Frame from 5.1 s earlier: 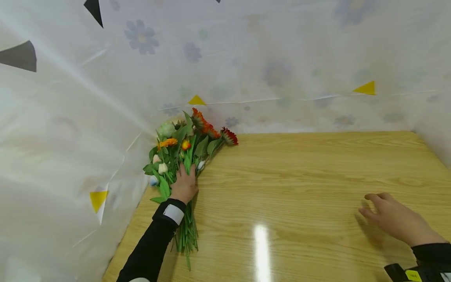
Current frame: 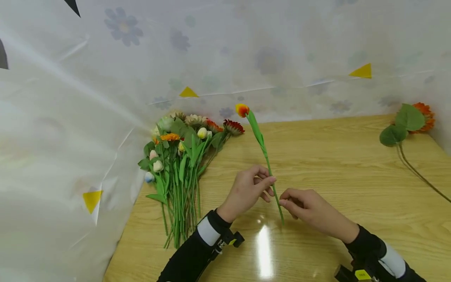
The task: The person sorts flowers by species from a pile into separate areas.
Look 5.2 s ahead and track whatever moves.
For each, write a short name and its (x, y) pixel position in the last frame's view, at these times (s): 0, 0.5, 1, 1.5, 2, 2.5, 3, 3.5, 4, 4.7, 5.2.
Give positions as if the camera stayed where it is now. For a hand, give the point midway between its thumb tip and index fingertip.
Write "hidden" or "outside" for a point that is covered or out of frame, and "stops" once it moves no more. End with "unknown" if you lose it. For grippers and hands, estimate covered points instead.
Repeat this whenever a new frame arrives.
orange-red tulip: (265, 154) (287, 149) (353, 149) (344, 159) stops
pale yellow tulip: (195, 161) (195, 161) (195, 161) (195, 162) (193, 158) (241, 155) (273, 155) (310, 142) (340, 149) (333, 158) (330, 159)
left hand: (276, 180) (274, 181) (200, 179) (192, 194) (196, 178) (247, 179) (280, 188) (253, 184) (211, 180) (196, 188) (194, 189)
right hand: (283, 204) (303, 196) (367, 188) (366, 194) (353, 185) (297, 199) (282, 210) (317, 193) (350, 188) (351, 195) (346, 194)

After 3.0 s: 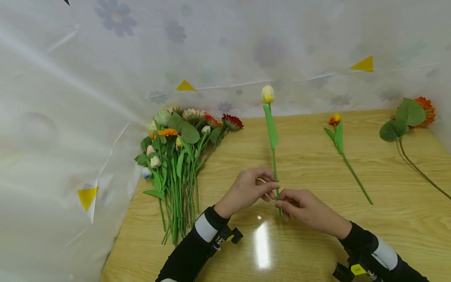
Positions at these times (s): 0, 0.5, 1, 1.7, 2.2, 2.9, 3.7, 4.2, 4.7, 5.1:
pale yellow tulip: (273, 152) (310, 139) (340, 145) (333, 154) stops
pale pink tulip: (197, 155) (197, 155) (197, 155) (197, 155) (197, 155) (197, 158) (265, 151) (301, 147) (347, 157) (337, 155)
left hand: (280, 185) (252, 181) (209, 176) (195, 185) (192, 186) (197, 177) (276, 188) (259, 181) (191, 178) (191, 179)
right hand: (281, 207) (316, 190) (349, 184) (350, 191) (346, 190) (342, 194) (279, 210) (314, 195) (361, 192) (359, 195)

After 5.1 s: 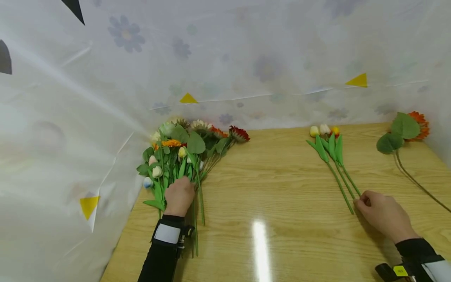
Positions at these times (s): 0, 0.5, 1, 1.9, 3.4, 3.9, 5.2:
cream sunflower: (196, 150) (194, 142) (239, 148) (306, 144) (387, 154) stops
bright yellow tulip: hidden (205, 172) (205, 172) (205, 172) (205, 170) (243, 162) (333, 157)
left hand: (193, 187) (201, 169) (251, 176) (247, 185) (211, 193) (254, 192) (212, 187)
right hand: (359, 205) (349, 200) (294, 208) (321, 202) (422, 205) (299, 208) (351, 194)

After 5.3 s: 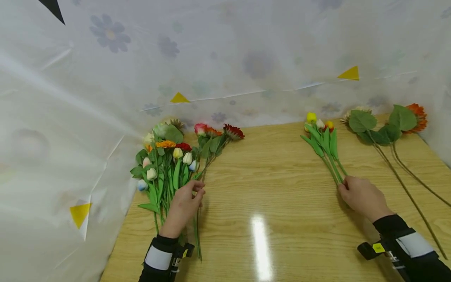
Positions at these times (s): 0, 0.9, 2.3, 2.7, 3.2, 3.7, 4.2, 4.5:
orange sunflower: (207, 160) (208, 163) (262, 138) (323, 126) (388, 139) (387, 145) (387, 152) (387, 152)
dark red sunflower: (221, 142) (221, 142) (221, 142) (221, 142) (221, 142) (230, 146) (242, 143) (259, 136)
left hand: (206, 188) (203, 208) (278, 200) (218, 178) (207, 188) (205, 192) (225, 189) (249, 196)
right hand: (345, 190) (344, 193) (281, 220) (339, 196) (407, 198) unknown

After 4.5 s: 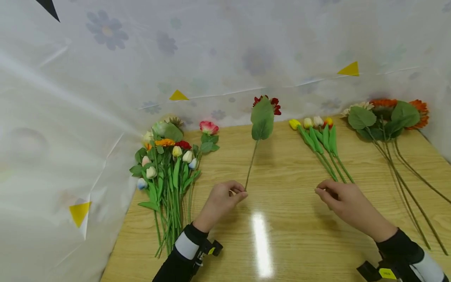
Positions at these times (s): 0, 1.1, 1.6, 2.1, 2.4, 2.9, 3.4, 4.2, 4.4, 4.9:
dark red sunflower: (259, 133) (335, 124) (400, 128) (389, 139) stops
pink rose: (197, 168) (197, 168) (197, 168) (199, 168) (200, 172) (220, 173) (263, 159) (284, 173) stops
left hand: (249, 194) (249, 197) (197, 191) (189, 193) (195, 198) (224, 190) (273, 185) (186, 189) (180, 201) (177, 198)
right hand: (318, 194) (339, 185) (411, 183) (409, 190) (398, 185) (334, 187) (275, 207) (292, 204) (293, 204) (301, 202)

